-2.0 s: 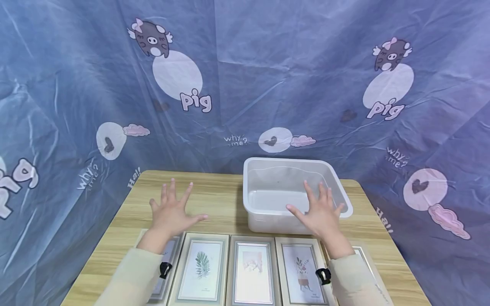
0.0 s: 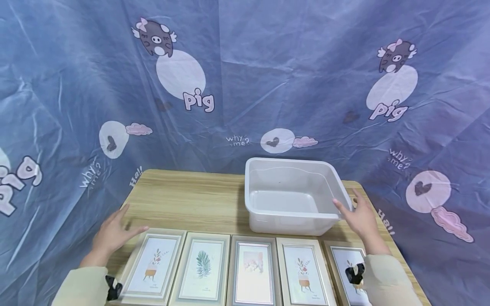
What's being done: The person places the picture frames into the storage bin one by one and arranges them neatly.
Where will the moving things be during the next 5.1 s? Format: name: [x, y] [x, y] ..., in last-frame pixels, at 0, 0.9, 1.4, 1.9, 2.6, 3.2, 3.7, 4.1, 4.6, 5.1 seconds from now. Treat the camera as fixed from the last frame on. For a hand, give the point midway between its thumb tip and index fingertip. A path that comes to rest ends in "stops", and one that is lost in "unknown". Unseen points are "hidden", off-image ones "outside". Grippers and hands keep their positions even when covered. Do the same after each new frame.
cream picture frame with orange planter print: [154, 266] [154, 266] [154, 266] [154, 266] [153, 264] [149, 262] [145, 258] [142, 252] [147, 229] [152, 203]
left hand: [137, 216] [135, 231] [139, 232] [144, 234] [144, 234] [140, 230] [140, 220] [139, 214] [132, 197] [131, 178]

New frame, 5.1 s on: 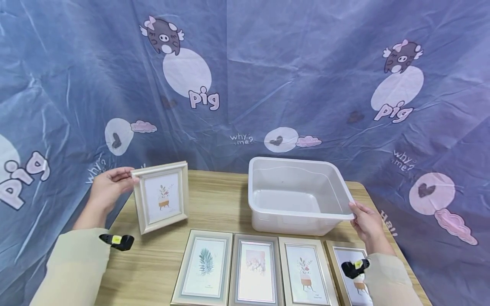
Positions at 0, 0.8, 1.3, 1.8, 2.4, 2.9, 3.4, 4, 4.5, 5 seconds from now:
cream picture frame with orange planter print: [162, 197] [201, 150] [236, 142] [264, 143] [279, 157] [272, 172] [264, 179] [261, 181] stops
left hand: [137, 175] [168, 134] [210, 124] [243, 125] [262, 143] [259, 164] [258, 176] [260, 184] [262, 190] [262, 197]

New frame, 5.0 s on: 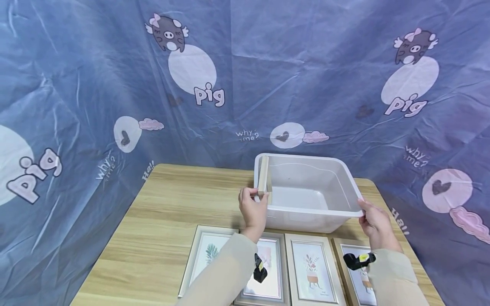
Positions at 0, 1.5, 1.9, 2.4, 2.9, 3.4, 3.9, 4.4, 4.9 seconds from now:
left hand: [268, 193] [263, 187] [251, 189] [225, 203] [204, 219] [201, 231] [202, 234] [202, 231] [200, 224]

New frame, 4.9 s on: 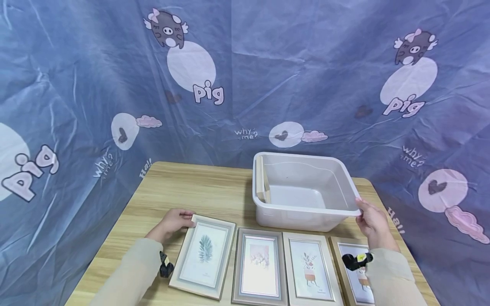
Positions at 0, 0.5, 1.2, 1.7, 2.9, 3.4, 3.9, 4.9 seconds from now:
picture frame with green leaf print: [205, 254] [200, 249] [196, 231] [205, 210] [293, 166] [296, 155] [288, 169] [275, 175]
left hand: [198, 222] [195, 214] [185, 200] [185, 178] [259, 138] [268, 143] [271, 166] [276, 185]

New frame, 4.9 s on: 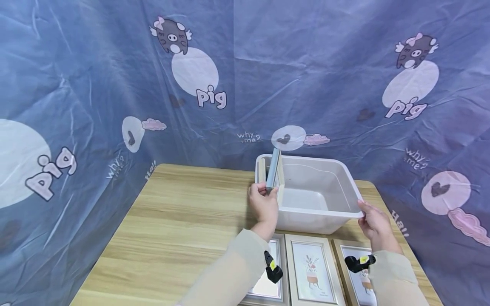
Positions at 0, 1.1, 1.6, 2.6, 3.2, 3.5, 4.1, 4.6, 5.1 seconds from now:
picture frame with green leaf print: [276, 177] [279, 187] [279, 188] [279, 189] [282, 185] stops
left hand: [278, 187] [279, 193] [278, 195] [278, 197] [271, 195] [263, 199] [251, 224] [250, 239] [249, 241]

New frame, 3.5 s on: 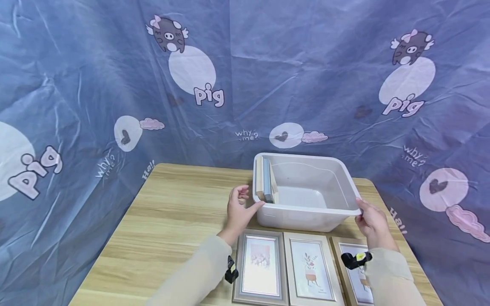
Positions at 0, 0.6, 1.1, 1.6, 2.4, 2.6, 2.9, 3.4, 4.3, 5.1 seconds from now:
silver picture frame with pink flower print: [260, 265] [260, 265] [260, 265] [261, 264] [256, 262] [252, 259] [250, 255] [247, 252] [282, 208] [314, 156]
left hand: [260, 196] [248, 221] [247, 236] [247, 238] [245, 232] [243, 227] [242, 221] [241, 219] [262, 172] [282, 142]

